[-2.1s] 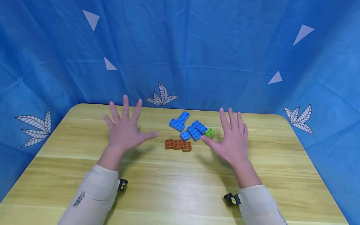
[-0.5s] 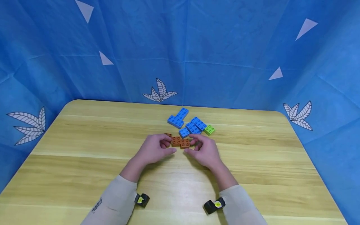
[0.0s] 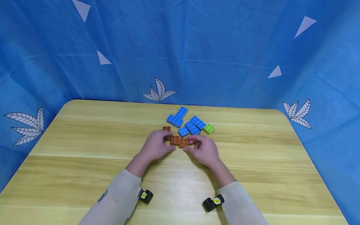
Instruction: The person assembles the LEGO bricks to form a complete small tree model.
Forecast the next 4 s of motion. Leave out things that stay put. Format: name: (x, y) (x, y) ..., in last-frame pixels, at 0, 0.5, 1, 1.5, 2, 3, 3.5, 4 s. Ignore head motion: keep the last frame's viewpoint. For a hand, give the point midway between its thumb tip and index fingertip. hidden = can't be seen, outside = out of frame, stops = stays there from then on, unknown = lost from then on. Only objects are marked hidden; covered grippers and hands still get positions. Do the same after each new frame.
brown square brick: (175, 141) (173, 140) (179, 138) (182, 140) stops
left hand: (176, 140) (174, 139) (180, 138) (184, 140) (186, 141) (186, 141) (171, 129) (168, 128)

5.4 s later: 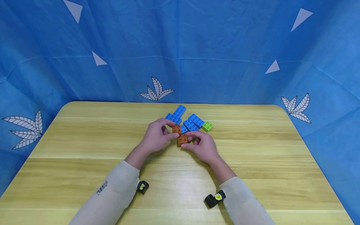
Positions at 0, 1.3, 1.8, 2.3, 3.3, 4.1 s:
brown square brick: (177, 130) (183, 136) stops
left hand: (178, 129) (185, 136) (185, 136) (176, 123) (172, 120) (167, 123)

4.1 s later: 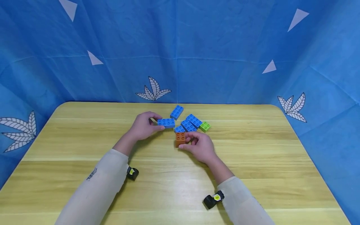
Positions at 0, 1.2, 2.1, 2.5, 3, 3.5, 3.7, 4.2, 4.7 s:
long blue brick: (166, 123) (170, 133) stops
left hand: (165, 123) (168, 134) (169, 134) stops
right hand: (183, 141) (183, 140) (178, 134) (178, 135) (178, 134) (185, 134) (194, 131) stops

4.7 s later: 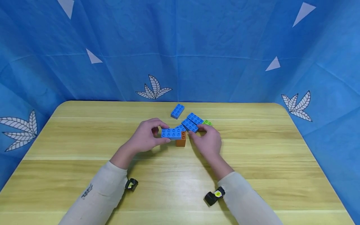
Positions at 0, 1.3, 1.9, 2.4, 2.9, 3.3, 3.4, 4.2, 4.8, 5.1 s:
long blue brick: (190, 126) (192, 132) stops
left hand: (171, 134) (172, 133) (187, 132) (187, 132) (187, 132) (187, 133) (187, 133) (183, 126) (174, 115) (176, 114)

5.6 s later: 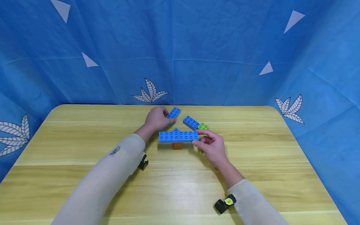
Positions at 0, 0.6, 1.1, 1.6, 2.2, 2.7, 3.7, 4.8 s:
long blue brick: (174, 114) (168, 118) (165, 118) (169, 128) (173, 133) stops
left hand: (173, 117) (165, 119) (162, 119) (165, 128) (170, 133) stops
right hand: (196, 136) (196, 136) (196, 136) (196, 136) (196, 136) (196, 136) (183, 132) (183, 133)

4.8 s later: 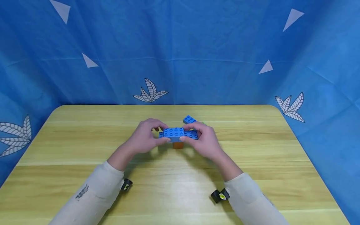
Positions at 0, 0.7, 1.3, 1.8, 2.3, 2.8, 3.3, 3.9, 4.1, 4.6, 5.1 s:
small blue square brick: hidden hidden hidden hidden hidden (180, 125) (189, 121) (190, 130) (188, 132) stops
right hand: (183, 133) (193, 136) (192, 136) (180, 130) (178, 132) (184, 125) (192, 120) (193, 130) (190, 132) (190, 133) (188, 134)

